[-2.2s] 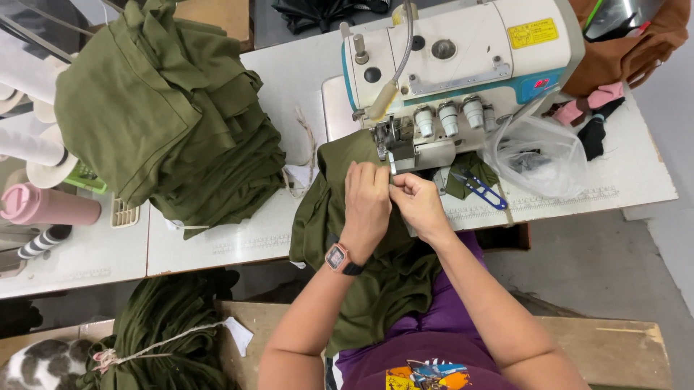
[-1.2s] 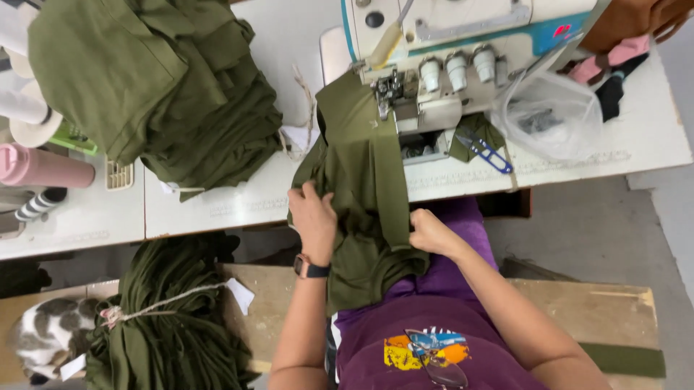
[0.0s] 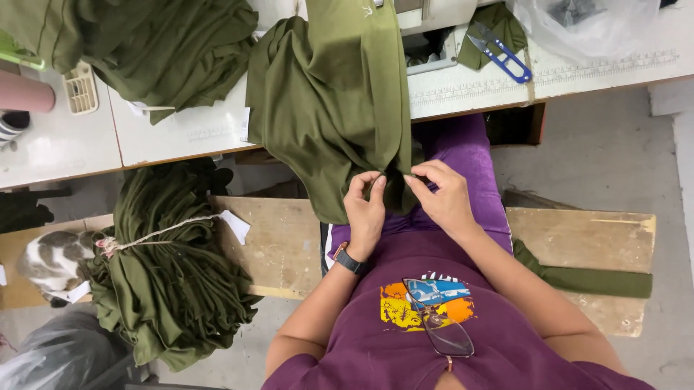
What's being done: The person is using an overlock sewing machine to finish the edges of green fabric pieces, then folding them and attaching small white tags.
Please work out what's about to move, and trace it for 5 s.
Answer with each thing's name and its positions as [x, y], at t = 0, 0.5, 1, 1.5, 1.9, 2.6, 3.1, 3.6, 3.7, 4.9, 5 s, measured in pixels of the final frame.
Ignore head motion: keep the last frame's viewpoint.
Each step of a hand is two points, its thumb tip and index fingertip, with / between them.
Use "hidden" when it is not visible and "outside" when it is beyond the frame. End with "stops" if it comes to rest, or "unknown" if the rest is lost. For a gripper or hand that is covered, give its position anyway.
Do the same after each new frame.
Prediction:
olive green garment: [336, 106] [332, 107] [335, 110] [353, 142] [351, 142] [356, 145] stops
left hand: [381, 177]/[380, 174] [393, 187]/[394, 179] [400, 188]/[405, 177] [420, 190]/[417, 173] [417, 192]/[416, 173] [253, 221]/[247, 218] [258, 234]/[253, 221] [255, 224]/[244, 213] [248, 225]/[239, 214] [236, 240]/[234, 240] [238, 239]/[232, 239]
right hand: [407, 178]/[408, 171] [404, 186]/[399, 180] [404, 180]/[405, 174] [419, 166]/[419, 166] [423, 164]/[421, 166] [421, 167]/[425, 172] stops

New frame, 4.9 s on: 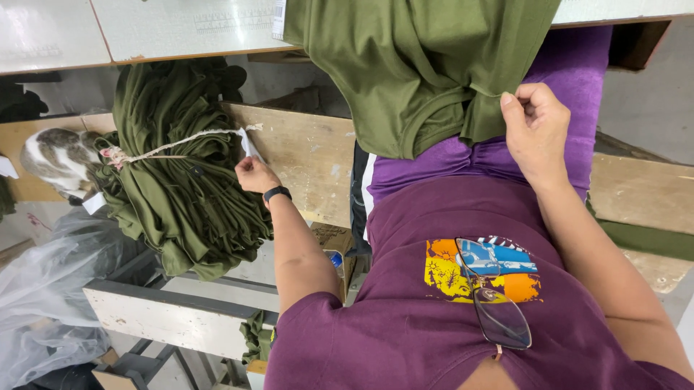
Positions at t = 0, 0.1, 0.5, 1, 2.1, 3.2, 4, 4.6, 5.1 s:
white paper tag on twine: [248, 145] [251, 146] [253, 141] [260, 143] [262, 140] [263, 143] [257, 145] [253, 151] [249, 155]
left hand: [251, 157]/[249, 157] [253, 156]/[248, 155] [250, 147]/[249, 149] [259, 149]/[257, 153] [260, 148]/[252, 139] [268, 143]/[254, 144] [271, 156]/[240, 143] [261, 164]/[238, 147] [243, 162]/[241, 154]

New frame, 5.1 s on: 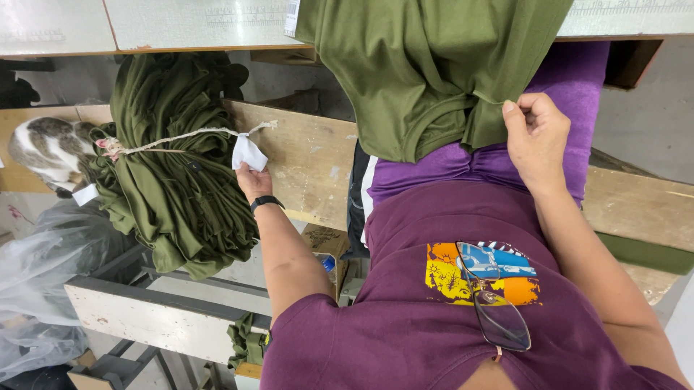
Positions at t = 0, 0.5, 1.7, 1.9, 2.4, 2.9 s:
white paper tag on twine: [248, 154] [250, 144] [269, 133] [270, 134] [269, 135] [273, 117]
left hand: [242, 160]/[240, 152] [238, 151]/[236, 142] [256, 150]/[246, 142] [255, 138]/[240, 137] [254, 132]/[248, 134] [260, 127]/[260, 131]

